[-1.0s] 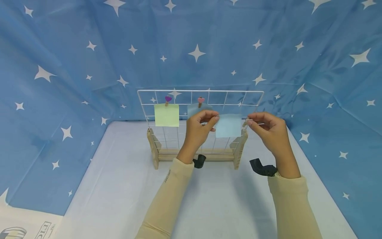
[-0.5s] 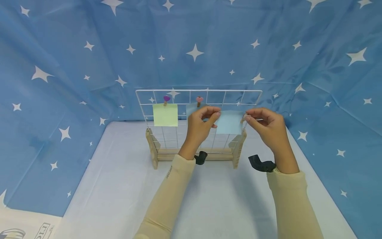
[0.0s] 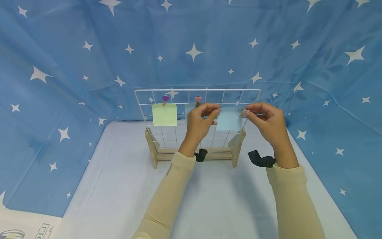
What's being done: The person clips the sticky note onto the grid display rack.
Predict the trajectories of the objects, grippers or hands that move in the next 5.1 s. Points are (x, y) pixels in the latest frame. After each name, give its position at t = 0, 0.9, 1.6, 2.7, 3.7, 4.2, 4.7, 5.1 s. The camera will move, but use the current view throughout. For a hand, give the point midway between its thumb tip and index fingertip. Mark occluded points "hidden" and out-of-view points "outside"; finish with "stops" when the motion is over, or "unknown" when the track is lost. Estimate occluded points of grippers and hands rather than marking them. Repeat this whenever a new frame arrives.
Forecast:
light blue sticky note: (229, 119) (229, 116) (228, 115) (227, 110) stops
small wooden clip with white heart: (243, 114) (241, 106) (238, 102) (231, 102) stops
left hand: (223, 109) (224, 106) (223, 105) (222, 103) (221, 106) (215, 115) (206, 124) (198, 131)
right hand: (249, 110) (249, 103) (245, 100) (237, 98) (241, 103) (243, 111) (245, 120) (247, 127)

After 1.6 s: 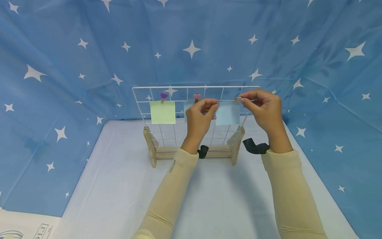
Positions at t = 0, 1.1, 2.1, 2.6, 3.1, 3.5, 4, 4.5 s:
left hand: (222, 103) (221, 102) (220, 104) (214, 113) (205, 122) (197, 129) (191, 139) (186, 147)
right hand: (244, 97) (236, 96) (240, 101) (242, 109) (245, 118) (246, 125) (249, 133) (248, 143)

